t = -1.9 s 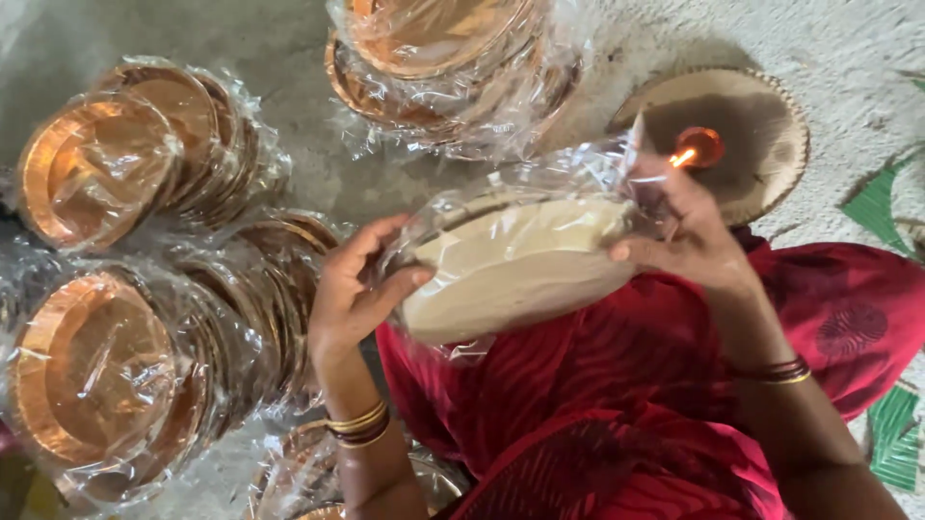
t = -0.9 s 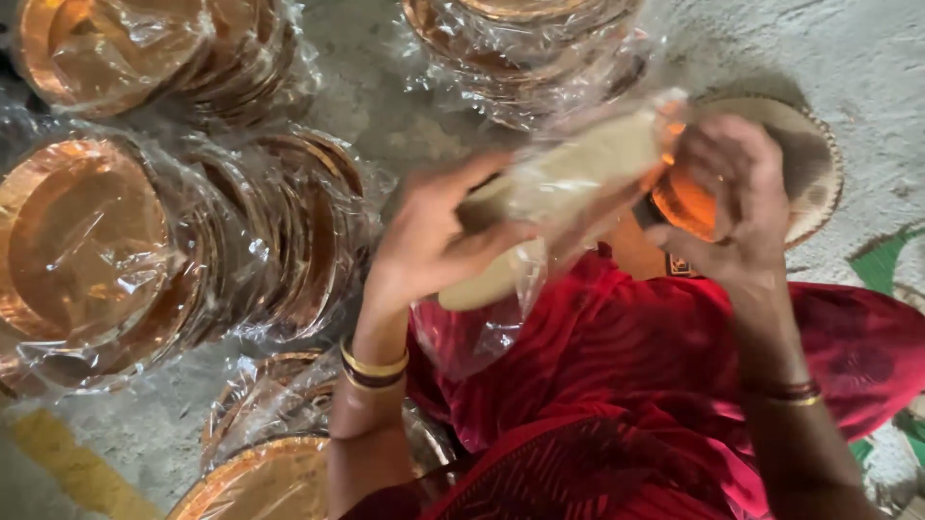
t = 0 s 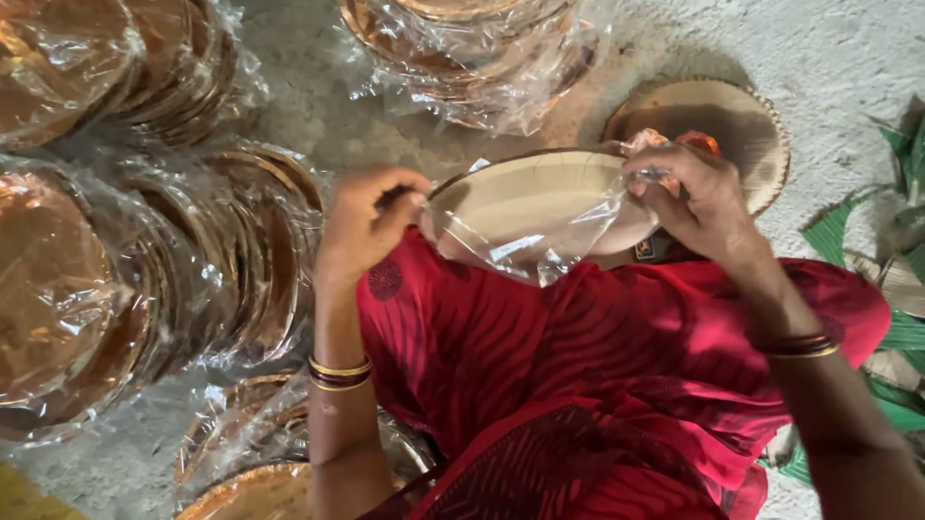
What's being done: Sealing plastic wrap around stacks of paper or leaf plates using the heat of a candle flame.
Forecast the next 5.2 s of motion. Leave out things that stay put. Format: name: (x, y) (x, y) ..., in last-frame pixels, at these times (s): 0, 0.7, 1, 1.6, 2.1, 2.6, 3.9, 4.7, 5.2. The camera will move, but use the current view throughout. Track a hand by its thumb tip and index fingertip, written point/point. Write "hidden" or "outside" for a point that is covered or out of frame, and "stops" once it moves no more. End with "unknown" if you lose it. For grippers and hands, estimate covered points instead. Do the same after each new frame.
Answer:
plastic-wrapped pack of gold paper plates: (542, 209) (577, 250) (582, 243) (557, 236) (552, 228) (576, 289) (572, 281) (592, 268) (609, 265)
left hand: (417, 197)/(426, 189) (373, 224)/(397, 211) (495, 323)/(510, 267) (388, 252)/(379, 244) (376, 249)/(353, 257) (369, 334)/(382, 342) (501, 164)/(497, 162) (515, 169)/(511, 168) (512, 168)/(507, 162)
right hand: (639, 184)/(639, 155) (717, 210)/(683, 199) (707, 192)/(668, 182) (720, 192)/(716, 193) (749, 199)/(760, 179) (814, 109)/(808, 94) (680, 243)/(686, 241) (688, 216)/(693, 220) (690, 273)/(692, 270)

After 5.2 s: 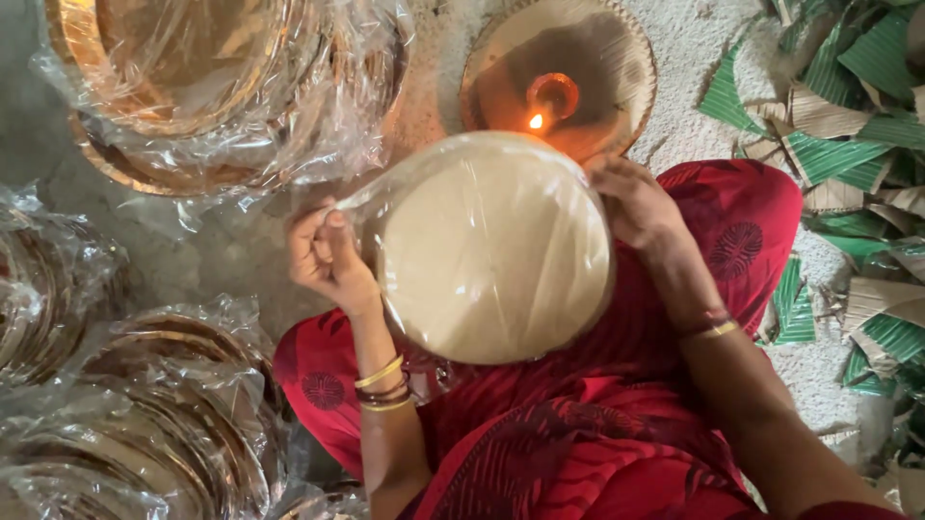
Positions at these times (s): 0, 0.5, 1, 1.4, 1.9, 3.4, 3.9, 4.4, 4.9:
plastic-wrapped pack of gold paper plates: (491, 248) (622, 270) (622, 265) (614, 241) (299, 267) outside stops
plastic-wrapped pack of gold paper plates: (173, 40) (173, 40) (173, 40) (173, 40) (173, 40) (343, 306) (442, 308) (392, 271) (356, 269)
left hand: (338, 215)/(330, 211) (506, 135)/(509, 128) (522, 124)/(498, 114) (497, 185)/(500, 161) (228, 340)/(225, 319) (138, 343)/(143, 329) (358, 406)/(288, 355) (292, 360)/(284, 346) (215, 405)/(202, 407)
right hand: (590, 178)/(591, 172) (765, 269)/(762, 275) (759, 253)/(769, 241) (767, 209)/(786, 206) unknown

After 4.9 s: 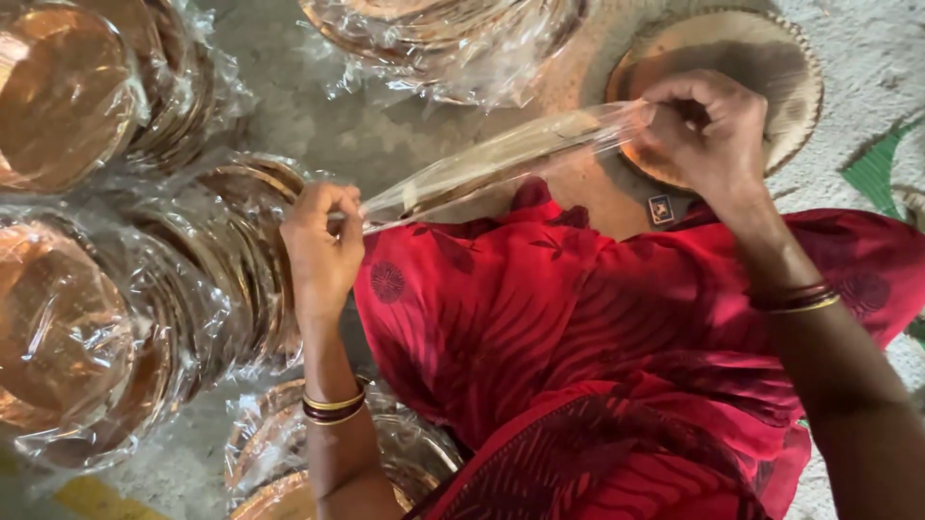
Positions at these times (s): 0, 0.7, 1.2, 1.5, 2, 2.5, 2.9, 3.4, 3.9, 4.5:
plastic-wrapped pack of gold paper plates: (499, 162) (498, 160) (683, 300) (451, 128) (579, 227) (607, 203) (612, 205) (612, 207) (713, 217) (756, 245)
left hand: (353, 209)/(348, 202) (374, 207)/(376, 196) outside (264, 239)/(258, 220) (492, 123)/(492, 114) (515, 118)/(512, 104) (517, 121)/(514, 112) (515, 124)/(512, 115) (614, 108)/(612, 103) (675, 135)/(677, 131)
right hand: (653, 99)/(650, 96) (651, 112)/(653, 107) (672, 111)/(650, 98) (596, 282)/(575, 258) (715, 145)/(706, 152) (714, 119)/(717, 113) (721, 114)/(734, 103) (721, 122)/(748, 108) (802, 244)/(807, 223) (823, 296)/(912, 266)

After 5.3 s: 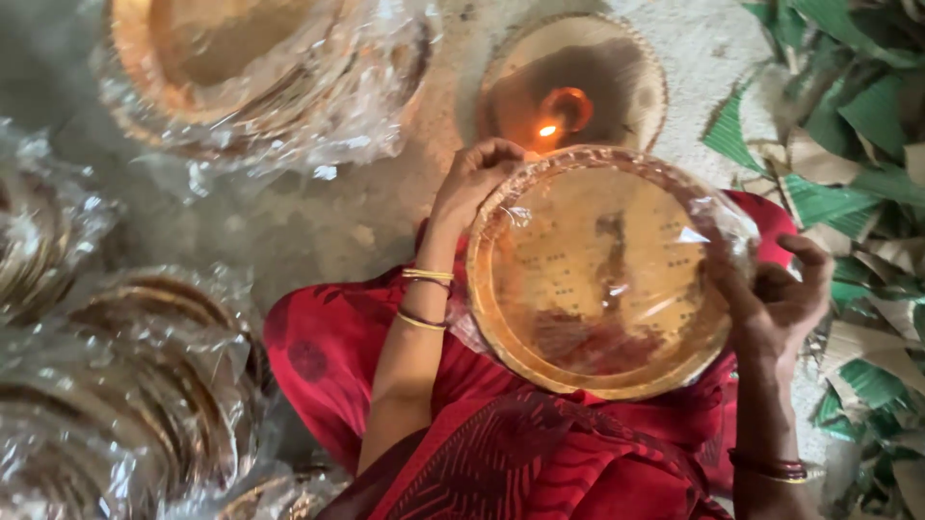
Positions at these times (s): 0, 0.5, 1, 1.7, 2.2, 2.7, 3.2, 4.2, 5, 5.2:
plastic-wrapped pack of gold paper plates: (604, 272) (344, 303) outside outside outside outside outside outside hidden hidden
plastic-wrapped pack of gold paper plates: (231, 26) (231, 26) (231, 26) (18, 30) (381, 227) (381, 302) (376, 244) (482, 340) (464, 285) (469, 279)
left hand: (516, 163)/(518, 158) (277, 270)/(245, 246) outside outside (204, 287)/(226, 254) (314, 476)/(213, 361) (336, 318)/(290, 287) (189, 285)/(181, 288) (313, 193)/(305, 184) (311, 184)/(304, 189)
right hand: (721, 264)/(778, 240) (554, 199)/(568, 153) (487, 243)/(485, 207) (528, 237)/(526, 217) (493, 267)/(500, 210) (498, 212)/(471, 218) (495, 213)/(469, 232) (626, 149)/(634, 143) (565, 150)/(573, 134) (575, 142)/(571, 143)

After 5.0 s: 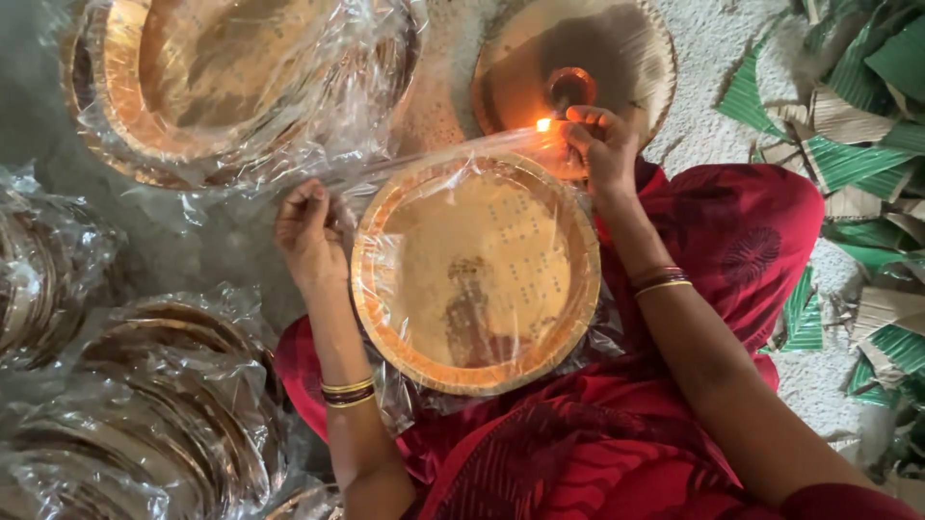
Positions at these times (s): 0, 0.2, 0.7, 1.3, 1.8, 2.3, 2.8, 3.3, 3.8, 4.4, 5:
plastic-wrapped pack of gold paper plates: (477, 272) (481, 264) (481, 264) (521, 254) (573, 251) (646, 266) (627, 323) (686, 365) (592, 148) (464, 295) (479, 249)
left hand: (322, 192)/(314, 185) (319, 184)/(313, 189) (323, 180)/(320, 193) (375, 151)/(374, 161) (446, 131)/(441, 133) (496, 141)/(496, 135) (400, 242)/(396, 252) outside (198, 7)/outside (276, 244)/(262, 229) (347, 192)/(343, 182)
right hand: (568, 126)/(575, 110) (578, 118)/(573, 119) (566, 113)/(571, 127) (641, 117)/(641, 131) (741, 131)/(743, 145) outside/(922, 220) outside/(918, 294) outside (588, 199)/(573, 191) (619, 141)/(607, 128) (569, 104)/(570, 94)

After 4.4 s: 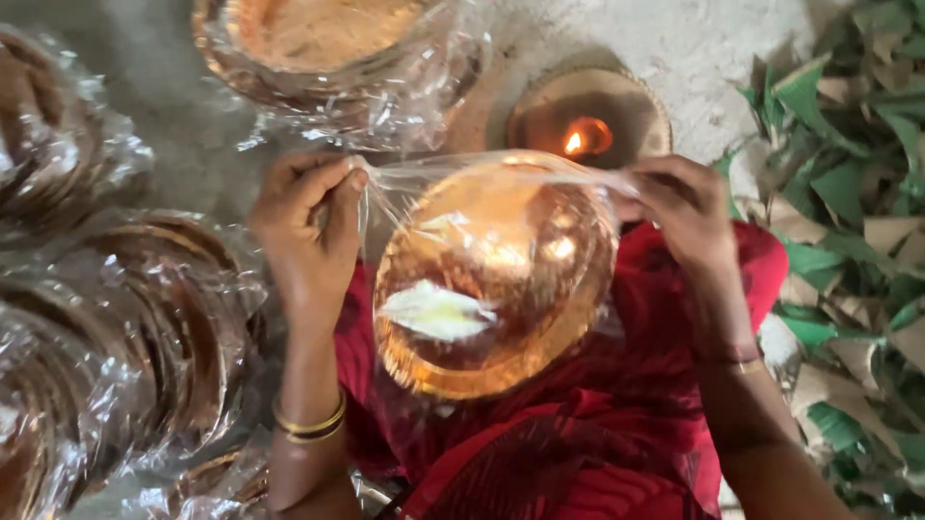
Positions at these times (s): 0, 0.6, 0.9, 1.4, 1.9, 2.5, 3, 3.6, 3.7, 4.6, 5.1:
plastic-wrapped pack of gold paper plates: (494, 274) (495, 248) (492, 241) (493, 241) (574, 258) (650, 296) (638, 295) (297, 204) (24, 202) outside outside
plastic-wrapped pack of gold paper plates: (332, 17) (332, 17) (332, 17) (332, 17) (332, 17) (332, 17) (332, 17) (332, 17) (322, 15) outside (300, 264)
left hand: (356, 178)/(352, 160) (385, 175)/(383, 166) (382, 177)/(382, 168) (387, 183)/(388, 172) (461, 169)/(463, 161) (555, 168)/(557, 163) (546, 190)/(539, 185) (211, 249)/(203, 234) (33, 286)/(24, 280) (128, 71)/(135, 59) (139, 350)/(168, 310)
right hand: (636, 181)/(629, 169) (582, 158)/(585, 150) (571, 152)/(582, 147) (579, 156)/(588, 149) (675, 240)/(666, 253) (768, 275)/(753, 283) (757, 272)/(743, 282) (577, 132)/(557, 120) (519, 126)/(500, 109) (570, 233)/(561, 221) (433, 247)/(421, 222)

